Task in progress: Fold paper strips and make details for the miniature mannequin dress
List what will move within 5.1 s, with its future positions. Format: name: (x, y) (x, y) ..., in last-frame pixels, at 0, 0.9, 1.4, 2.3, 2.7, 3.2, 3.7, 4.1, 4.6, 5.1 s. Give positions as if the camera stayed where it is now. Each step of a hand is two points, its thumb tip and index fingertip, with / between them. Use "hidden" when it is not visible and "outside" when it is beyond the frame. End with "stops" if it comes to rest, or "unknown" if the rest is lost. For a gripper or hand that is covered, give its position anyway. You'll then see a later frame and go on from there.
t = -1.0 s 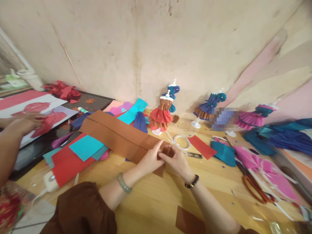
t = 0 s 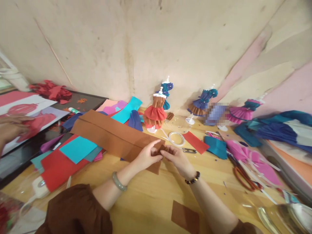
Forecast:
left hand: (163, 157)/(160, 141) (165, 160)/(164, 154) (165, 156)/(164, 157) (163, 154)/(162, 151) (163, 154)/(161, 151) (165, 156)/(163, 155) (164, 154)/(161, 144) (162, 153)/(160, 143) (157, 147)/(155, 139) (163, 154)/(161, 144)
right hand: (161, 151)/(161, 150) (168, 154)/(169, 156) (164, 159)/(164, 156) (167, 155)/(164, 156) (168, 156)/(165, 156) (166, 157)/(163, 158) (165, 156)/(163, 156) (167, 153)/(166, 151) (174, 149)/(172, 146) (165, 155)/(165, 152)

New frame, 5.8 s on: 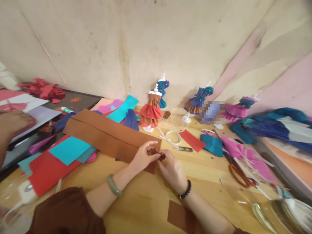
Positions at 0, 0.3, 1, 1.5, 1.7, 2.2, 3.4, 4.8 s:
left hand: (162, 155)/(158, 144) (161, 153)/(157, 143) (160, 151)/(157, 146) (160, 152)/(158, 150) (161, 152)/(157, 153) (161, 152)/(157, 154) (161, 152)/(159, 153) (159, 153)/(157, 150)

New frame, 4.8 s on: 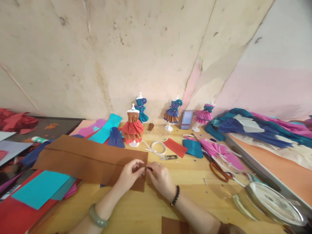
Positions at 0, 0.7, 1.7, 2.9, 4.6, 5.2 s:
small pleated brown paper piece: (146, 168) (147, 167) (166, 154) (173, 158) stops
long brown paper strip: (92, 161) (92, 161) (93, 167) (96, 190) outside (55, 226)
left hand: (145, 168)/(144, 166) (140, 162)/(139, 164) (138, 167)/(140, 163) (105, 172)/(105, 158) (81, 188)/(88, 182) outside
right hand: (148, 169)/(145, 170) (149, 168)/(146, 168) (163, 157)/(162, 153) (153, 184)/(141, 184) outside (87, 140)/(84, 138)

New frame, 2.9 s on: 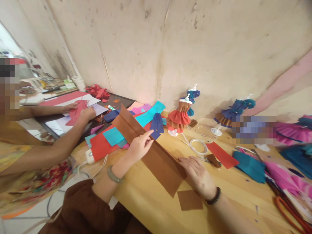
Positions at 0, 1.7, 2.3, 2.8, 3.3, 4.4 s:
small pleated brown paper piece: (213, 161) (213, 161) (213, 161) (213, 161) (213, 161) (204, 154)
long brown paper strip: (149, 148) (151, 171) (140, 154) (130, 138) (123, 126) (125, 125)
left hand: (152, 140)/(153, 131) (138, 143)/(141, 142) (122, 204)/(136, 183) (79, 154)/(98, 143) (131, 149)/(134, 146) (185, 158)/(187, 156)
right hand: (189, 169)/(177, 163) (175, 196)/(169, 189) (148, 112)/(146, 110) unknown

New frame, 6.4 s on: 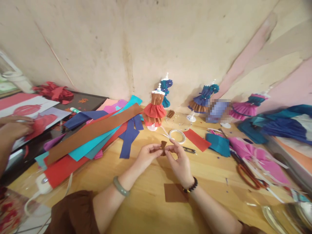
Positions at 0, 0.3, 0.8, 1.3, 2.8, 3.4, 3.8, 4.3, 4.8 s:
small pleated brown paper piece: (164, 148) (164, 148) (164, 148) (156, 145) (140, 127) (135, 130) (134, 130) (129, 126) (168, 159)
miniature mannequin in red and brown dress: (154, 110) (154, 110) (154, 110) (154, 110) (160, 153) (156, 129) stops
left hand: (164, 151)/(163, 146) (164, 150)/(165, 148) (165, 152)/(165, 148) (161, 148)/(161, 144) (140, 133)/(138, 131) (136, 132)/(136, 131) (136, 132)/(135, 131) (130, 130)/(131, 128) (168, 161)/(172, 150)
right hand: (167, 150)/(169, 140) (167, 150)/(170, 139) (166, 149)/(170, 139) (163, 147)/(162, 136) (164, 120)/(166, 124) (163, 105)/(159, 107) (161, 108)/(158, 102) (190, 131)/(189, 124) (171, 161)/(169, 151)

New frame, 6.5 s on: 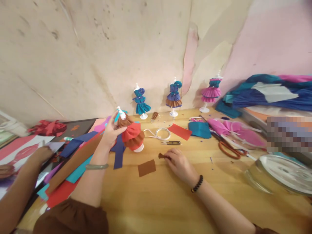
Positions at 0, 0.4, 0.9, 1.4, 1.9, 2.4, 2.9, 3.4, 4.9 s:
small pleated brown paper piece: (163, 156) (163, 156) (162, 158) (165, 158) (167, 158) stops
miniature mannequin in red and brown dress: (130, 132) (127, 133) (133, 136) (127, 137) stops
left hand: (127, 128)/(120, 112) (123, 129)/(123, 116) (129, 134)/(124, 117) (122, 134)/(120, 120) (121, 133)/(121, 119) (121, 130)/(119, 119) (123, 130)/(118, 117) (122, 128)/(117, 116) (116, 133)/(116, 132)
right hand: (167, 157)/(162, 158) (168, 158)/(164, 159) (167, 160)/(164, 162) (162, 156)/(159, 148) (125, 131)/(123, 132) (125, 131)/(122, 132) (131, 131)/(124, 126) (128, 131)/(122, 128) (123, 130)/(122, 125)

